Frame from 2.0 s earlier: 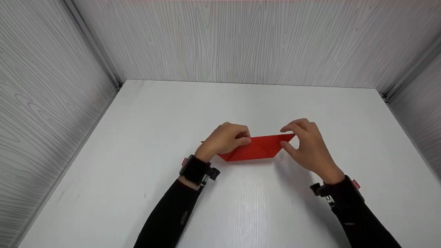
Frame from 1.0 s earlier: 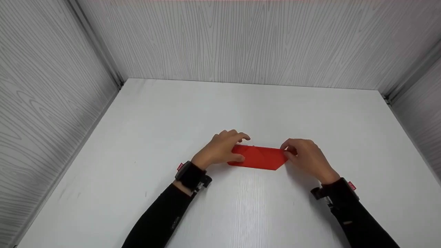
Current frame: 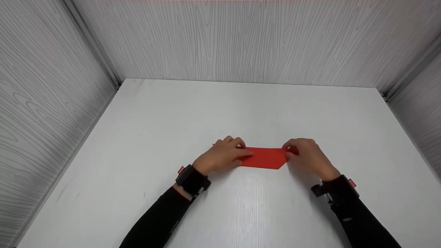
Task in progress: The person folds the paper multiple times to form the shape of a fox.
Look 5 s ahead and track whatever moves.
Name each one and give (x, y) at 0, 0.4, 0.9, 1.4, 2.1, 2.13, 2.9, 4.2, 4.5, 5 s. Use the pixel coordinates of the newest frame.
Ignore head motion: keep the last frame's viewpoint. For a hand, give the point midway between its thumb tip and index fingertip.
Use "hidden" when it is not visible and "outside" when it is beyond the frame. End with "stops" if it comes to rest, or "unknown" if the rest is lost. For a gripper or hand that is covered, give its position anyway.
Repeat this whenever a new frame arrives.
right hand: (282, 149) (276, 148) (269, 149) (261, 159) (258, 169) (258, 169) (257, 169) (257, 150) stops

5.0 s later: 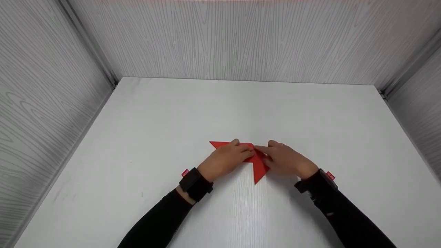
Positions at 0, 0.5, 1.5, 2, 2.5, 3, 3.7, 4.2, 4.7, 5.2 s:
red origami paper: (256, 158) (257, 159) (256, 158) (256, 158) (256, 158) (256, 158) (255, 158) (253, 157) (246, 153) (243, 151)
left hand: (244, 153) (245, 154) (244, 154) (244, 154) (244, 155) (244, 154) (245, 155) (242, 151) (226, 143) (215, 138)
right hand: (256, 150) (262, 154) (272, 161) (276, 164) (279, 166) (282, 167) (259, 150) (257, 153) (254, 156) (254, 155)

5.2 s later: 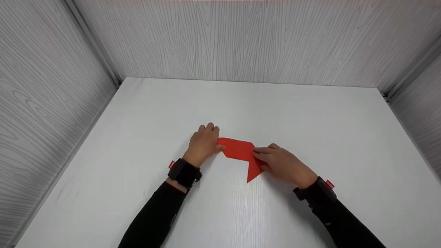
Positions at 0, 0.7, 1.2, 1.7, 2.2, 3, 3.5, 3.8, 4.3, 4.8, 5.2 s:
red origami paper: (245, 152) (244, 151) (245, 151) (247, 154) (247, 155) (248, 157) (249, 158) stops
left hand: (217, 139) (224, 136) (226, 139) (230, 147) (232, 150) (234, 154) (235, 158) stops

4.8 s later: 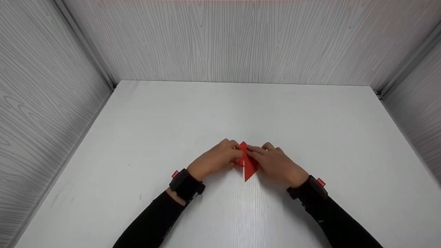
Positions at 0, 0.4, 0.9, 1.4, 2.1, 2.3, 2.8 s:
left hand: (232, 160) (231, 159) (235, 160) (234, 148) (236, 145) stops

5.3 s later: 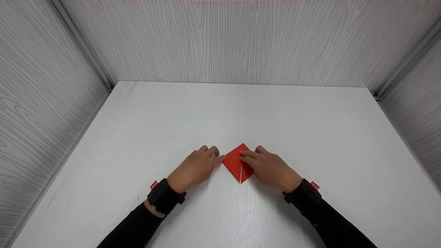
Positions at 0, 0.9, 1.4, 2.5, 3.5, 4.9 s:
red origami paper: (240, 163) (240, 163) (240, 163) (241, 162) (248, 159) (245, 148)
left hand: (215, 158) (209, 162) (212, 155) (221, 154) (227, 148) (219, 133)
right hand: (244, 160) (244, 160) (243, 161) (244, 153) (249, 143) (248, 159)

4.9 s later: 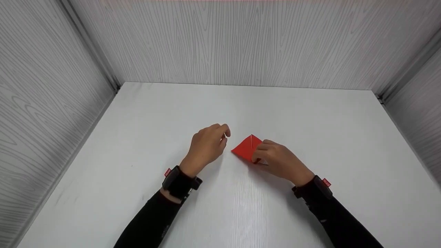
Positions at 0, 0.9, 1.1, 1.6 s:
left hand: (224, 134) (228, 138) (235, 139) (247, 153)
right hand: (252, 160) (265, 139) (271, 137) (270, 140)

